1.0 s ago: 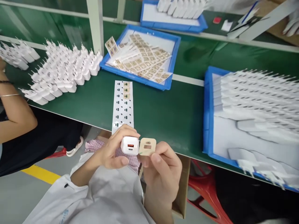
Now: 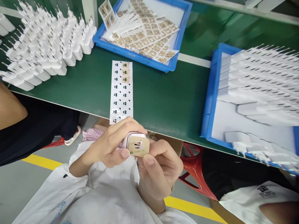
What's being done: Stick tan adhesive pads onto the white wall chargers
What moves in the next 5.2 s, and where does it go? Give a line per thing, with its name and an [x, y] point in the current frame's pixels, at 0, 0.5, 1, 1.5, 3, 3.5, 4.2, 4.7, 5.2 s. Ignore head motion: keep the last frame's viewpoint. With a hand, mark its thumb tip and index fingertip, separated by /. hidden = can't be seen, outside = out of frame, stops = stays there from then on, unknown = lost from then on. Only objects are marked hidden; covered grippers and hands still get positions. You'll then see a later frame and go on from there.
white wall charger: [132, 139] [132, 137] [131, 131] [132, 132] [123, 134] [127, 139] [106, 99] [111, 77] [116, 73]
white pad backing sheet: [121, 91] [121, 91] [121, 91] [121, 91] [121, 91] [121, 91] [121, 91] [122, 98] [127, 106]
tan adhesive pad: [139, 146] [138, 143] [134, 135] [133, 134] [158, 157] hidden hidden hidden hidden
left hand: [137, 161]/[148, 137] [141, 159]/[146, 136] [134, 136]/[140, 130] [115, 133]/[138, 128] [142, 148]/[135, 129] [142, 145]/[137, 136] [116, 96]/[111, 96] [119, 77]/[113, 79] [123, 77]/[118, 77]
right hand: [146, 153]/[147, 163] [145, 148]/[146, 160] [138, 139]/[142, 153] [132, 135]/[136, 144] [163, 158]/[161, 167] unknown

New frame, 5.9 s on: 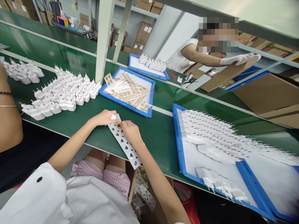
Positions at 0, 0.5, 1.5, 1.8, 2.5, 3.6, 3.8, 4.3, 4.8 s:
white wall charger: [114, 116] [114, 118] [132, 168] [132, 167] [130, 169] [132, 168] stops
white pad backing sheet: [125, 141] [127, 143] [127, 132] stops
tan adhesive pad: [120, 124] [130, 130] [140, 173] [138, 173] [134, 174] [135, 172] [136, 171] stops
left hand: [120, 121]/[115, 120] [120, 122]/[115, 119] [138, 190]/[138, 160] [135, 189]/[139, 163] [134, 188]/[139, 167] [138, 184]/[140, 166] [138, 184]/[140, 165] [139, 185]/[141, 166] [138, 181]/[140, 164]
right hand: [121, 124]/[120, 127] [133, 131]/[133, 136] [145, 174]/[144, 187] [142, 177]/[142, 188] [139, 175]/[140, 188] [137, 173]/[141, 186] [138, 172]/[141, 184] [137, 172]/[142, 185] [135, 172]/[141, 183]

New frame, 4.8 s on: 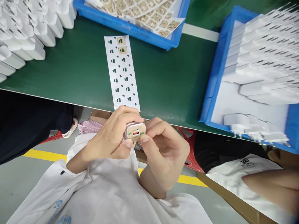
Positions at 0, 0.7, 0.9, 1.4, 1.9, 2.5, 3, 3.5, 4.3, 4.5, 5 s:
white wall charger: [132, 128] [133, 131] [131, 130] [129, 129] [130, 129] [129, 130] [130, 130] [129, 132] [140, 135] [148, 132] outside
tan adhesive pad: [136, 132] [134, 134] [133, 133] [133, 133] [130, 129] [129, 130] [129, 131] [130, 132] hidden hidden hidden
left hand: [140, 148]/[145, 123] [136, 141]/[144, 130] [138, 140]/[144, 129] [135, 122]/[132, 129] [126, 109]/[133, 125] [121, 113]/[130, 128] [115, 110]/[131, 126] [117, 113]/[130, 128] [118, 119]/[146, 123] [126, 118]/[148, 115] [158, 122]/[160, 119]
right hand: [138, 133]/[145, 145] [129, 129]/[145, 122] [125, 125]/[146, 126] [133, 118]/[138, 124] [130, 137]/[134, 121] [129, 139]/[134, 127] [126, 138]/[126, 137] [134, 130]/[133, 138] unknown

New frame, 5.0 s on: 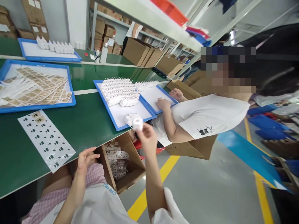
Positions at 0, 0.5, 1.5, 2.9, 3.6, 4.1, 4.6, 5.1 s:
white wall charger: [137, 124] [141, 117] hidden hidden hidden hidden hidden hidden
white wall charger: hidden hidden hidden outside outside [13, 208] [16, 202] [14, 201]
white pad backing sheet: [46, 139] [46, 139] [53, 146] outside stops
tan adhesive pad: [40, 119] [40, 119] [44, 121] [37, 158] [7, 190] [18, 208] [22, 203] [23, 201]
left hand: [78, 159]/[91, 151] [58, 156]/[72, 154] [42, 124]/[45, 118] outside [12, 193]/outside outside/[29, 189] outside/[30, 187] outside/[31, 187]
right hand: [134, 128]/[135, 126] [140, 115]/[143, 117] [41, 120]/[41, 118] [39, 159]/[49, 159] [17, 187]/[38, 188] [27, 202]/[48, 204] [30, 197]/[48, 203] [30, 196]/[52, 200]

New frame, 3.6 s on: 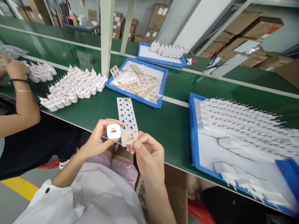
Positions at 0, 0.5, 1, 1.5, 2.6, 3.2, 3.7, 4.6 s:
white wall charger: [114, 131] [124, 148] [126, 147] [127, 146] [128, 146] [130, 150] [131, 151] [133, 155]
tan adhesive pad: [130, 138] [123, 146] [124, 144] [125, 143] [126, 144] [128, 146] [128, 146] [130, 150]
left hand: [116, 138]/[115, 125] [130, 173]/[135, 146] [133, 168]/[136, 146] [133, 165]/[137, 147] [117, 141]/[135, 147] [125, 150]/[134, 150] [123, 142]/[135, 152] [127, 140]/[135, 161]
right hand: [135, 140]/[135, 150] [134, 154]/[137, 167] [135, 152]/[138, 166] [136, 152]/[139, 166] [132, 146]/[134, 158] [135, 141]/[141, 157] [130, 156]/[137, 160] [136, 157]/[133, 163]

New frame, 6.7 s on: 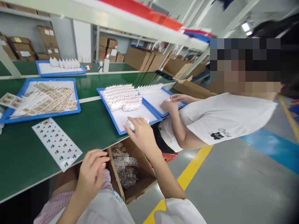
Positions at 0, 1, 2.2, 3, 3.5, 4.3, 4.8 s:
white pad backing sheet: [57, 143] [75, 147] [79, 154] [85, 199] [120, 163] hidden hidden
tan adhesive pad: [47, 123] hidden [51, 142] [106, 181] [159, 181] [91, 181] [76, 182]
left hand: [105, 164]/[112, 162] [52, 126]/[49, 123] [55, 136]/[54, 139] [90, 170]/[84, 175] [133, 154]/[132, 154] outside outside
right hand: [125, 125]/[126, 118] [56, 132]/[53, 125] [53, 138]/[55, 141] [109, 177]/[113, 176] [161, 182]/[159, 185] [95, 176]/[99, 179] [83, 176]/[88, 182]

